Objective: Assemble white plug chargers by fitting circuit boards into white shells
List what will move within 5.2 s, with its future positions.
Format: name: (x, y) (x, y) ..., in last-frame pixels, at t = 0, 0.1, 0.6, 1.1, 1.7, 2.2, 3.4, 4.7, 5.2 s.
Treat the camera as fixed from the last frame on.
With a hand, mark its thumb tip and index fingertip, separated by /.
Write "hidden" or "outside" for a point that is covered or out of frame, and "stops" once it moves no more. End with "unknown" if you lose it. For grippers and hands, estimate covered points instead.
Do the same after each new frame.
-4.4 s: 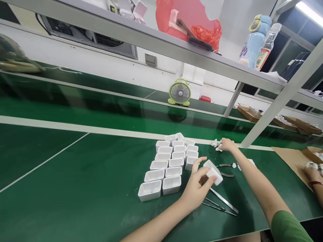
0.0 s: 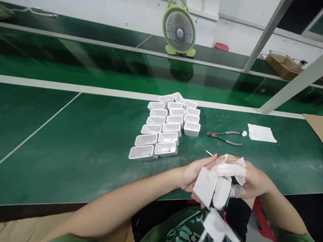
white charger shell: (206, 188) (221, 197) (219, 197) (217, 195) (216, 193) (217, 195) hidden (207, 241) outside
circuit board with plug cap: (221, 195) (213, 201) (220, 194) (213, 191) (213, 190) (214, 190) hidden outside outside
left hand: (219, 157)/(223, 180) (218, 150)/(221, 173) (223, 200)/(223, 185) (219, 205)/(212, 205) (227, 209)/(205, 204) (226, 212)/(205, 204) (148, 241)/(151, 233) outside/(208, 215) outside/(204, 229)
right hand: (225, 196)/(209, 175) (227, 208)/(214, 185) (217, 198)/(223, 186) (216, 196)/(221, 184) (219, 198)/(220, 189) (219, 198)/(213, 192) unknown

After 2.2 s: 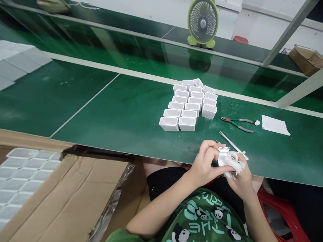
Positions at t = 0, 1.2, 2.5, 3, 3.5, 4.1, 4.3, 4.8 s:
white charger shell: (227, 161) hidden (219, 182) (218, 182) (207, 180) (199, 167) (198, 165) (199, 164)
circuit board with plug cap: (225, 157) hidden (212, 183) (209, 184) (198, 183) (195, 175) (195, 174) (196, 173)
dark pointed tweezers: (225, 147) (225, 147) (225, 147) (225, 147) (224, 148) (228, 178) (224, 177) (222, 175)
left hand: (234, 172)/(217, 162) (177, 171)/(178, 170) (221, 220)/(220, 167) (209, 230)/(218, 172) (194, 236)/(207, 170) (211, 209)/(197, 157) (216, 201)/(195, 156) (220, 196)/(198, 156)

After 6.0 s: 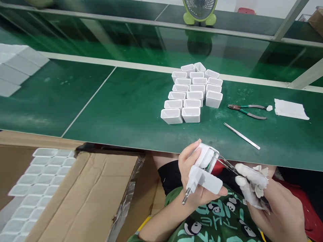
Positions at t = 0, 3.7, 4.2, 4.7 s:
white charger shell: (207, 159) (213, 175) (210, 168) (206, 160)
circuit board with plug cap: (203, 169) (204, 185) (202, 167) (199, 155)
dark pointed tweezers: (233, 169) hidden hidden (242, 138)
left hand: (233, 202)/(205, 149) outside/(217, 163) (192, 190)/(217, 157) (178, 168)/(220, 154)

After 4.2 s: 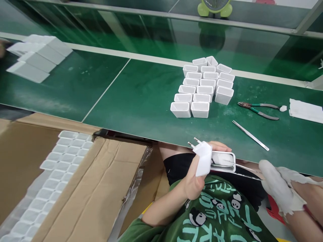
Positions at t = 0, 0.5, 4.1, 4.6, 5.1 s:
white charger shell: (222, 162) (219, 154) hidden hidden hidden
circuit board with plug cap: (212, 160) (210, 149) hidden hidden hidden
dark pointed tweezers: hidden (252, 137) hidden hidden (240, 139)
left hand: (200, 182)/(225, 153) (188, 159)/(229, 151) unknown

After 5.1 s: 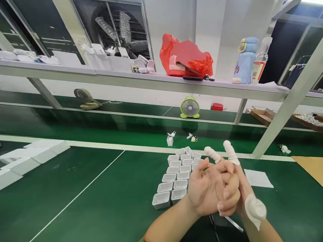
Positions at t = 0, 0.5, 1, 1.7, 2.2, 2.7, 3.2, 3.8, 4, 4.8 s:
white charger shell: (178, 196) (178, 196) hidden hidden hidden hidden (174, 198) (187, 202) (189, 201) (209, 171)
circuit board with plug cap: (285, 149) (285, 149) (285, 149) (285, 149) (285, 149) (285, 149) (241, 145) (236, 142) (234, 157) (239, 138)
left hand: (209, 156)/(231, 171) (193, 148)/(223, 140) (188, 149)/(219, 140) (181, 149)/(209, 136) (173, 151)/(202, 135) (219, 181)/(221, 159) (184, 203)/(185, 195) (189, 208)/(186, 197) (190, 207)/(184, 194) (205, 180)/(204, 159)
right hand: (230, 163)/(212, 152) (273, 152)/(247, 135) (288, 191)/(296, 162) (266, 175)/(291, 156) (304, 183)/(298, 155) (288, 142)/(294, 133) (242, 148)/(245, 148) (237, 141)/(240, 140) (229, 145)/(233, 145) (234, 144)/(233, 135)

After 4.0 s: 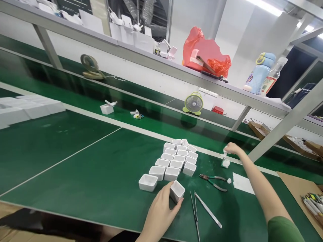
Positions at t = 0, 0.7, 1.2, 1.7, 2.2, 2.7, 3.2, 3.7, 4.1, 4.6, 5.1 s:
white charger shell: (177, 191) (209, 161) (225, 174) (222, 173) (220, 169) (220, 170) (220, 172) (225, 192) (227, 196) (227, 200) (227, 200)
circuit board with plug cap: (226, 161) (240, 142) (260, 176) (252, 171) (245, 166) (244, 168) (244, 169) (230, 194) stops
left hand: (177, 196)/(175, 183) (204, 169)/(209, 149) (215, 176)/(235, 158) (215, 172)/(234, 154) (215, 170)/(232, 152) (216, 170)/(233, 153) (217, 172)/(234, 153) (220, 209)/(226, 171) (227, 195)/(229, 179) (223, 191)/(228, 192) (226, 190)/(225, 190)
right hand: (224, 149)/(227, 149) (233, 146)/(232, 138) (257, 211)/(259, 164) unknown

